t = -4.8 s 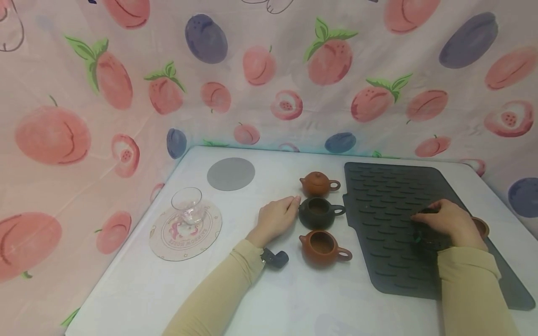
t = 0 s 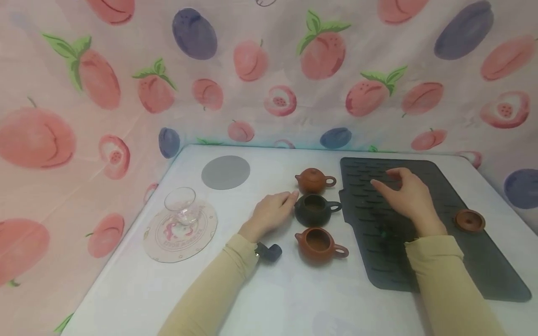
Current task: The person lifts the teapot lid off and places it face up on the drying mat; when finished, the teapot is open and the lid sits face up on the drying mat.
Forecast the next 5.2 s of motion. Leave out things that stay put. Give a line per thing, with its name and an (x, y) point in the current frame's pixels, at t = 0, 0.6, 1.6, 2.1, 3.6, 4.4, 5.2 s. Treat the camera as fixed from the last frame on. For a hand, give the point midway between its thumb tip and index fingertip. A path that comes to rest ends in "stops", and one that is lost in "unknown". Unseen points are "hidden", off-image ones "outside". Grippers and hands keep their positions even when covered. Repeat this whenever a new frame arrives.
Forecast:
small reddish-brown clay teapot lid: (312, 174) (312, 174) (311, 173) (313, 174) (313, 173) (331, 177) (346, 185)
left hand: (295, 201) (296, 183) (299, 179) stops
right hand: (382, 176) (331, 172) (311, 174) (311, 172) (315, 169) (336, 171) (350, 180)

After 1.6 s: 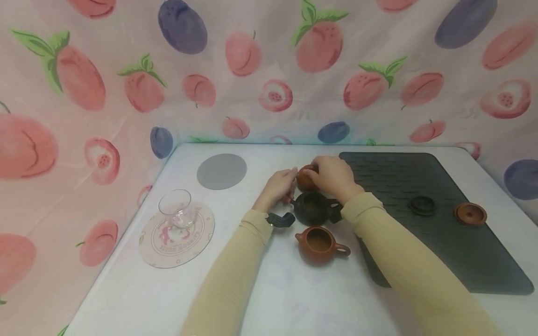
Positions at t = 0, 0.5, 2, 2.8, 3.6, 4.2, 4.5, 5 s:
small reddish-brown clay teapot lid: (308, 171) (311, 171) (310, 170) (330, 174) (345, 182) (354, 189) (364, 192) (373, 191)
right hand: (309, 172) (309, 169) (313, 166) (335, 167) (349, 176) (359, 181) (368, 185) (378, 186)

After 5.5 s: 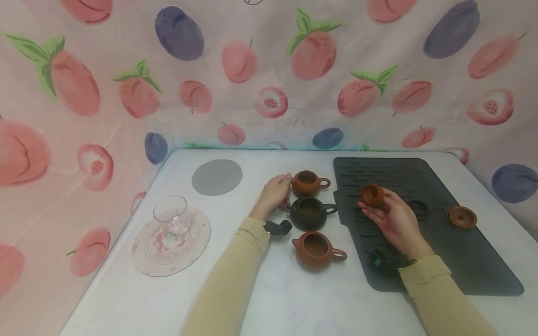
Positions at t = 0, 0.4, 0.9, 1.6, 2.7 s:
small reddish-brown clay teapot lid: (372, 195) (374, 198) (381, 200) (382, 202) (379, 207)
right hand: (377, 189) (377, 188) (376, 198) (380, 201) (374, 204)

